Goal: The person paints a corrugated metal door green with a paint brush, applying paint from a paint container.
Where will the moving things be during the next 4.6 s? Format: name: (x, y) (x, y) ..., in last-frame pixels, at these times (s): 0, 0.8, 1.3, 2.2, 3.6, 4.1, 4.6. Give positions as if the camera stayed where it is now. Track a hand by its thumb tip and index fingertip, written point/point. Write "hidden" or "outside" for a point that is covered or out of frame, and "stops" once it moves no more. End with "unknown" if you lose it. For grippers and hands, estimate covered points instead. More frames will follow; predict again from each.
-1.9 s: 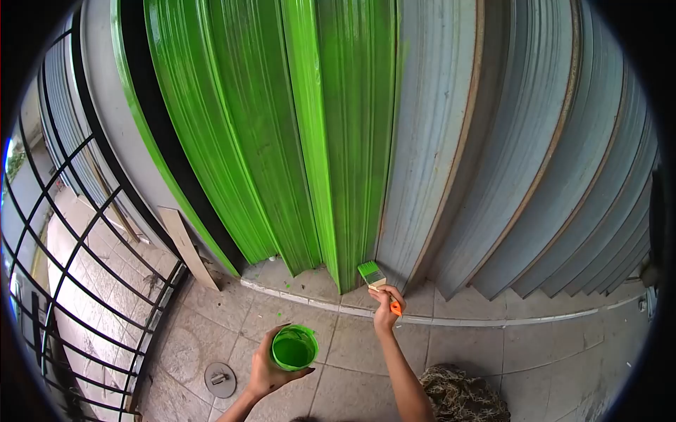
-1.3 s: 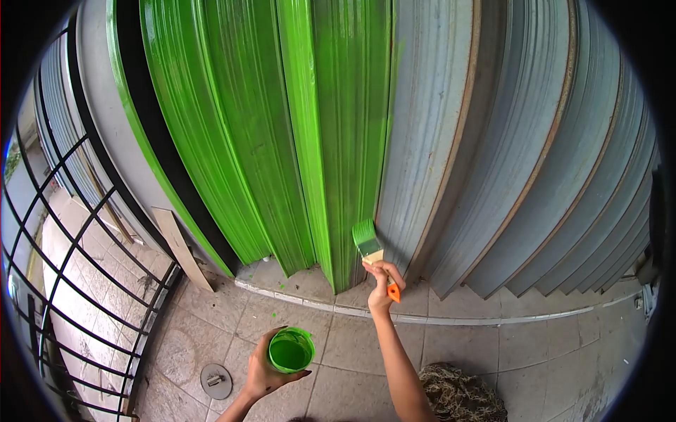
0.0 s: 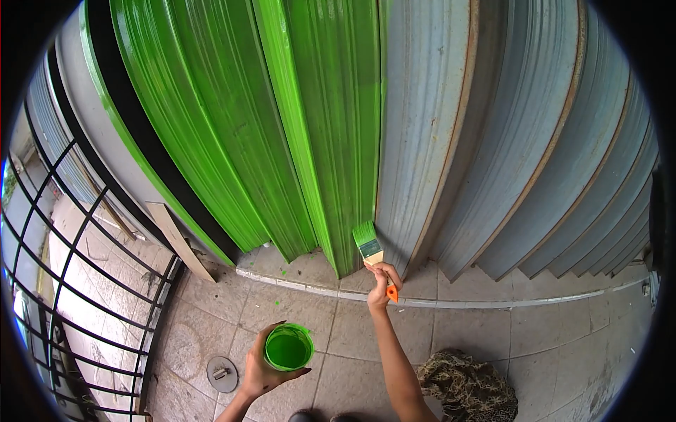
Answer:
paint brush with orange-tipped wooden handle: (374, 257) (373, 279) (379, 270) (370, 281) (367, 275) (368, 275) (368, 282)
right hand: (380, 269)/(373, 267) (377, 286)/(373, 285) (384, 280)/(381, 278) (374, 287)/(370, 285) (372, 283)/(367, 280) (373, 280)/(369, 278) (372, 289)/(369, 288)

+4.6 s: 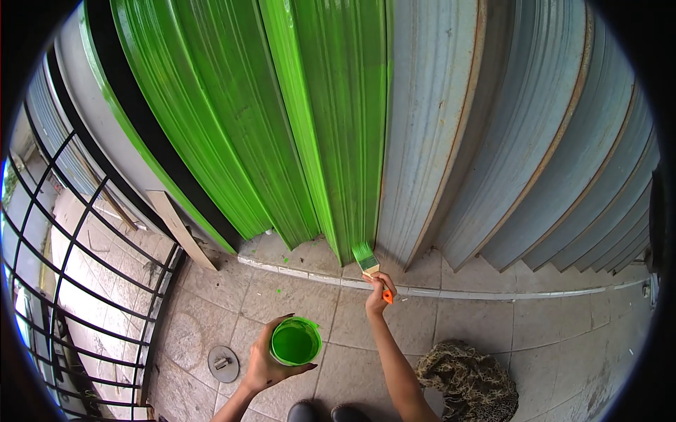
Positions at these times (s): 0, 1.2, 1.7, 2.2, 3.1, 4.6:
paint brush with orange-tipped wooden handle: (372, 270) (381, 229) (377, 268) (386, 268) (378, 269) (344, 358)
left hand: (315, 366)/(288, 317) (313, 363)/(287, 316) (314, 364)/(288, 317) (312, 362)/(286, 316) (311, 362)/(285, 315) (306, 348)/(295, 319)
right hand: (376, 277)/(372, 275) (388, 233)/(381, 229) (381, 274)/(376, 273) (392, 276)/(387, 273) (384, 272)/(380, 271) (341, 367)/(337, 358)

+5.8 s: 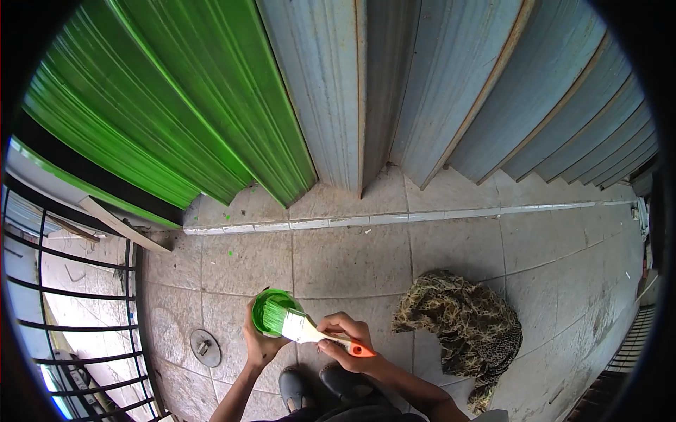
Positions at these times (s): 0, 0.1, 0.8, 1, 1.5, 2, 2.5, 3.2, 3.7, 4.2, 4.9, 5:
green paint container: (276, 313) (282, 314) (292, 317) stops
brown patterned rag: (465, 325) (465, 325) (465, 325) (465, 325) (465, 325) (465, 325) (462, 322) (386, 269) (387, 274) (389, 274) (387, 269) (386, 267)
left hand: (302, 334)/(265, 293) (304, 330)/(271, 295) (315, 335)/(272, 299) (313, 343)/(264, 304) (311, 337)/(278, 310) (309, 339)/(274, 311) (286, 345)/(244, 313) (265, 343)/(222, 313) (265, 343)/(224, 314) (268, 344)/(228, 316) unknown
right hand: (318, 342)/(319, 329) (323, 337)/(327, 324) (315, 335)/(317, 320) (320, 343)/(325, 320) (327, 333)/(321, 323) (327, 335)/(322, 324) (449, 288)/(458, 286) (321, 202)/(329, 203) (314, 241)/(322, 239) (318, 204)/(326, 187) (314, 204)/(314, 186) (313, 207)/(313, 186)

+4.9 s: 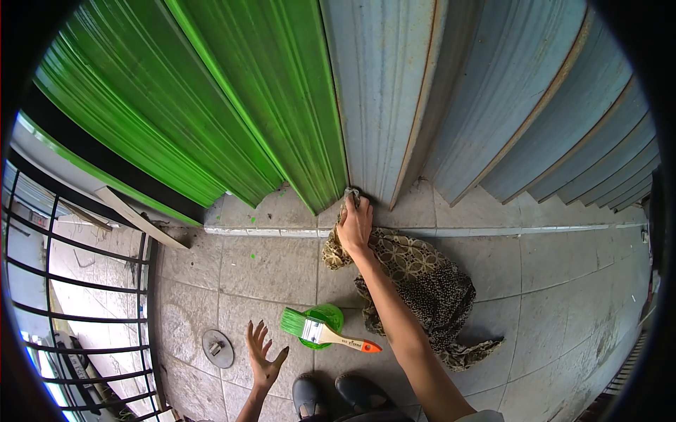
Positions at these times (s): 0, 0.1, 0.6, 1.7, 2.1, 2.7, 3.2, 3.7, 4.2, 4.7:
right hand: (344, 213)/(345, 195) (343, 216)/(344, 195) (344, 218)/(344, 197) (338, 216)/(343, 197) (339, 218)/(342, 199) (342, 216)/(345, 197) (339, 216)/(343, 193) (338, 220)/(343, 197) (339, 218)/(345, 196) (345, 224)/(345, 211)

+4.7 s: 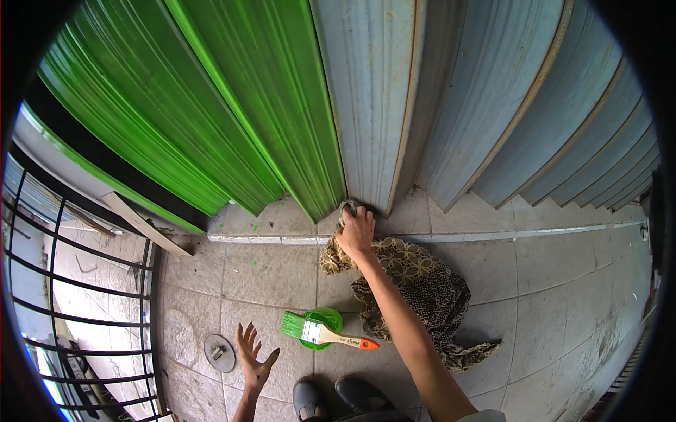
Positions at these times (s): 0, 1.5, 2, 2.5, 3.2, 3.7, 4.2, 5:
paint brush with orange-tipped wooden handle: (325, 334) (345, 317) (357, 325) (334, 353) (310, 353) (308, 349) (304, 352) (323, 335)
green paint container: (320, 328) (319, 327) (310, 326) (284, 324) (288, 325) (288, 326) (287, 326) (303, 328)
brown patterned rag: (414, 290) (456, 285) stops
left hand: (279, 352)/(238, 323) (340, 347)/(301, 303) (322, 340)/(291, 310) (297, 330)/(270, 311) (293, 333)/(280, 317) (295, 335)/(280, 318) (295, 334)/(280, 318) (314, 340)/(280, 310)
right hand: (343, 231)/(343, 219) (381, 322)/(372, 311) (402, 332)/(394, 318) (362, 369)/(362, 362) (324, 365)/(323, 359) (321, 359)/(322, 354) (317, 363)/(311, 354) (345, 318)/(336, 327)

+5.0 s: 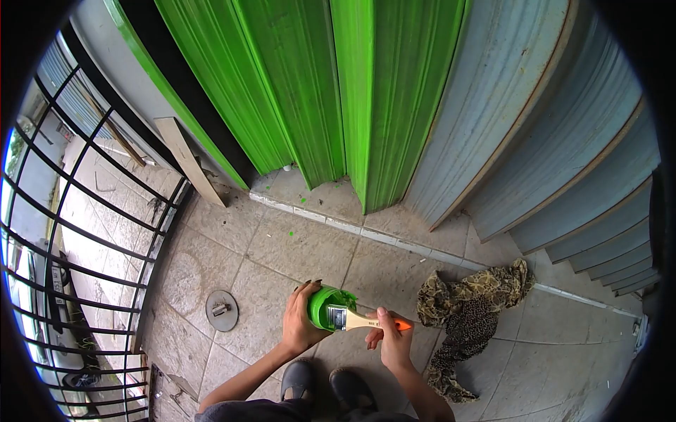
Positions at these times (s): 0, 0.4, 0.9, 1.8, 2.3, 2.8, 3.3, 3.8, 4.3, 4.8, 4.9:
paint brush with orange-tipped wooden handle: (357, 320) (355, 318) (356, 318) (366, 318) (410, 231) (413, 225) (411, 229) (410, 225) stops
green paint container: (331, 309) (330, 309) (332, 310) (320, 301) (313, 306) stops
left hand: (336, 324)/(316, 285) (337, 322)/(316, 288) (339, 325)/(320, 289) (336, 318)/(308, 283) (332, 324)/(303, 289) stops
right hand: (381, 309)/(368, 316) (378, 305)/(363, 316) (382, 307)/(369, 313) (392, 320)/(379, 313) (418, 238)/(416, 230) (422, 236)/(419, 225) (420, 239)/(417, 229) (420, 236)/(417, 227) stops

